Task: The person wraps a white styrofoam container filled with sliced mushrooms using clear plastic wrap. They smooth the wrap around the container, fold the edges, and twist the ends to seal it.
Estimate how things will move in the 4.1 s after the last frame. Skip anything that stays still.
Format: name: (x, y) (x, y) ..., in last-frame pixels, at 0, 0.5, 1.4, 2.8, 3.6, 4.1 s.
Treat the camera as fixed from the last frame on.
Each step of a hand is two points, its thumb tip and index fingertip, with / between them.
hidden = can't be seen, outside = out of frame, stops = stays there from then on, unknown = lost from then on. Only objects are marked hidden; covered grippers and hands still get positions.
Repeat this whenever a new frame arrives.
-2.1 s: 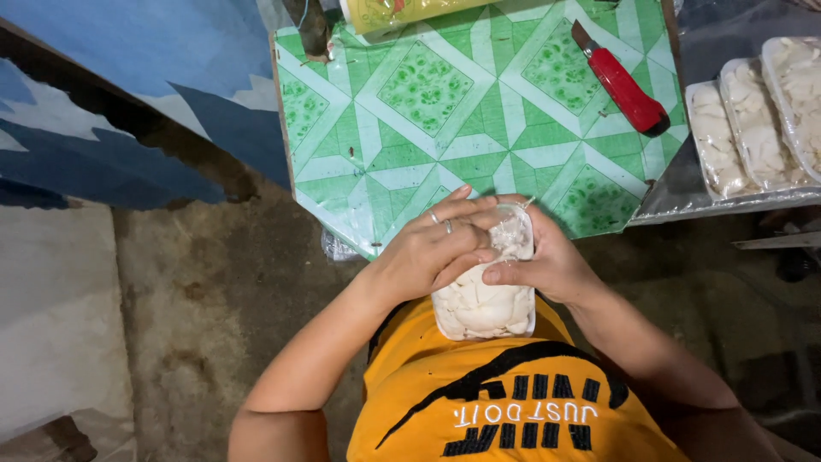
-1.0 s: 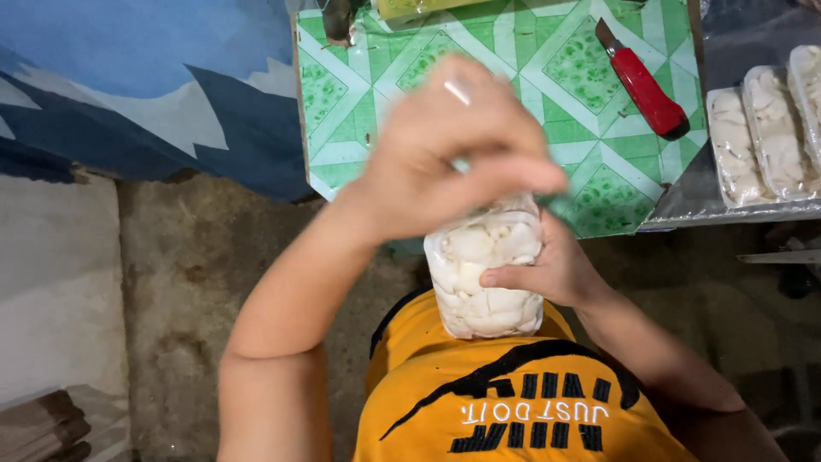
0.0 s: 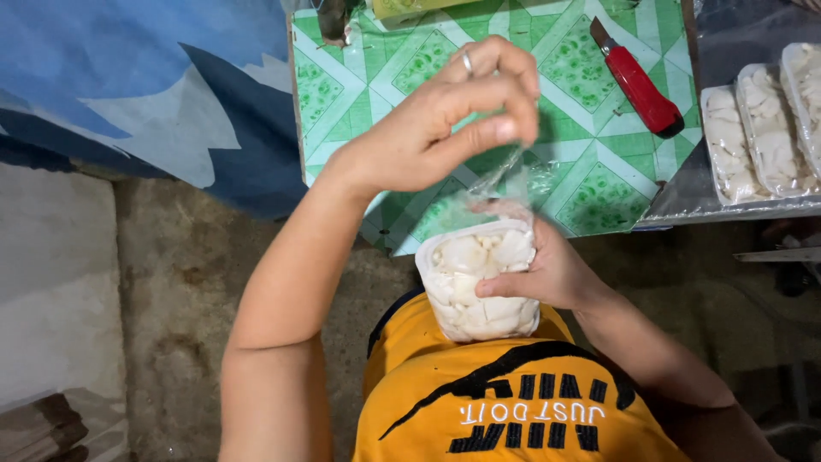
plastic-wrapped white mushroom tray: (480, 278) (490, 267) (483, 233) (463, 155) (463, 157) (495, 112)
left hand: (516, 129)/(529, 147) (414, 159)/(452, 77) (454, 185)/(448, 202) (494, 246)/(489, 231) (491, 246)/(491, 230) (451, 91)/(473, 101)
right hand: (478, 291)/(473, 210) (494, 273)/(506, 195) (498, 306)/(493, 209) (553, 231)/(548, 228) (545, 249)/(516, 224) (504, 168)/(554, 73)

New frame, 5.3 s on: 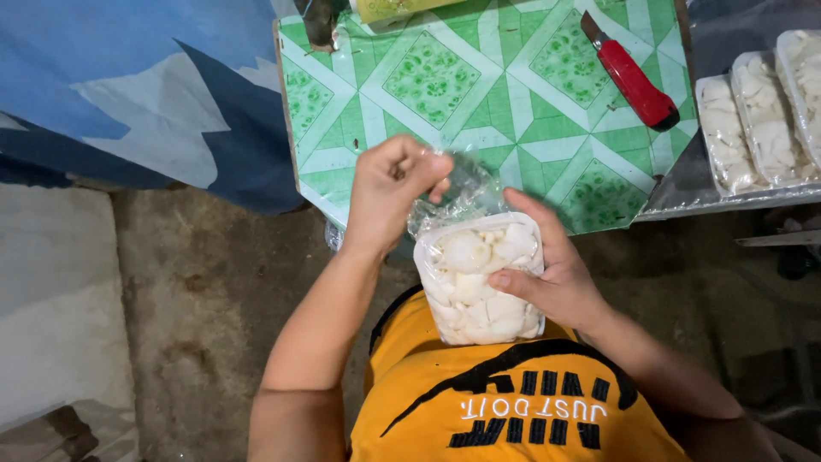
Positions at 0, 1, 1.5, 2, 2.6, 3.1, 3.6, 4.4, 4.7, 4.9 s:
plastic-wrapped white mushroom tray: (481, 277) (490, 298) (501, 296) (504, 303) (506, 316) (504, 295) (500, 294) (501, 210) (491, 196) (492, 200)
left hand: (447, 161)/(435, 172) (533, 189)/(493, 189) (427, 136)/(423, 162) (510, 250)/(491, 270) (497, 194)/(486, 233) (499, 220)/(491, 239) (478, 247)/(514, 206) (434, 188)/(452, 181) (405, 184)/(424, 164) (403, 183)/(435, 201)
right hand: (492, 282)/(511, 193) (483, 273)/(482, 234) (501, 275)/(501, 249) (534, 259)/(544, 261) (533, 206)/(534, 201) (535, 236)/(501, 232) (510, 285)/(497, 251) (524, 184)/(519, 164) (567, 173)/(554, 136) (567, 173)/(545, 139)

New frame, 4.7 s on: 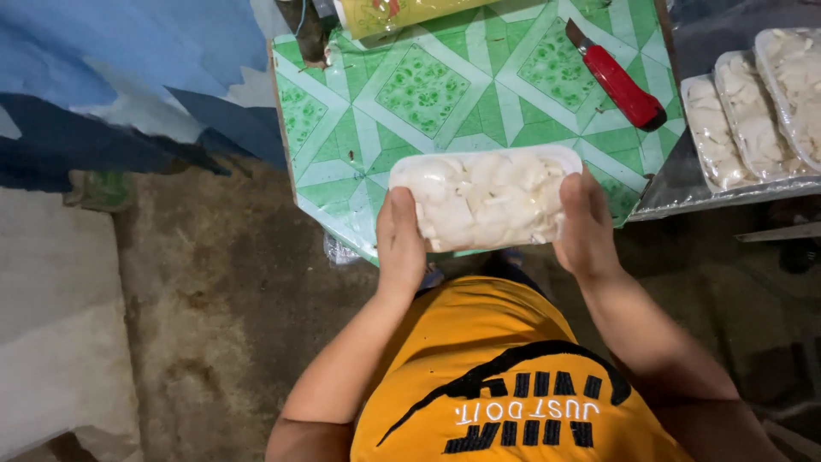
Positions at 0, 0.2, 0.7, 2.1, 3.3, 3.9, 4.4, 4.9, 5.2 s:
plastic-wrapped white mushroom tray: (485, 199) (486, 203) (486, 208) (453, 173) (477, 216) (486, 207) (472, 212) (492, 257) (489, 275)
left hand: (399, 191)/(418, 171) (398, 189)/(431, 206) (389, 182)/(425, 213) (389, 167)/(417, 152) (444, 212)/(446, 165) (449, 205)/(449, 153) (423, 172)/(443, 154) (452, 207)/(476, 214) (454, 230)/(481, 229)
right hand: (557, 173)/(544, 138) (557, 174)/(535, 142) (572, 166)/(520, 147) (495, 203)/(502, 159) (481, 189)/(457, 161) (487, 217)/(505, 166) (484, 219)/(495, 178) (526, 198)/(503, 188) (530, 215)/(500, 209)

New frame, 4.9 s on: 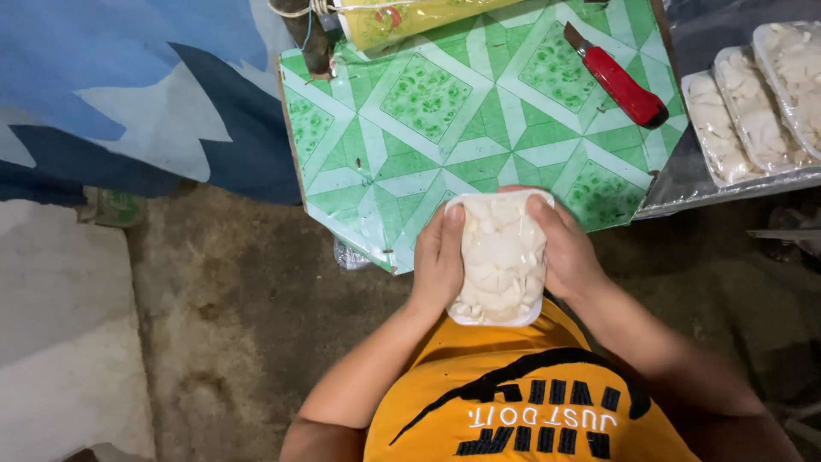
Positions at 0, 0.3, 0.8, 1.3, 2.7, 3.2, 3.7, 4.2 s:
plastic-wrapped white mushroom tray: (499, 258) (497, 276) (468, 221) (471, 199) (480, 155) (507, 189) (505, 187) (490, 210)
left hand: (458, 210)/(482, 216) (460, 232)/(487, 231) (421, 231)/(443, 220) (444, 211)/(452, 207) (446, 188)/(437, 165) (422, 174)/(449, 181) (422, 182)/(440, 173) (407, 190)/(436, 188)
right hand: (530, 199)/(507, 190) (535, 215)/(504, 210) (496, 255)/(501, 203) (519, 223)/(529, 177) (518, 199)/(523, 161) (619, 161)/(550, 140) (607, 165)/(552, 142) (584, 184)/(532, 163)

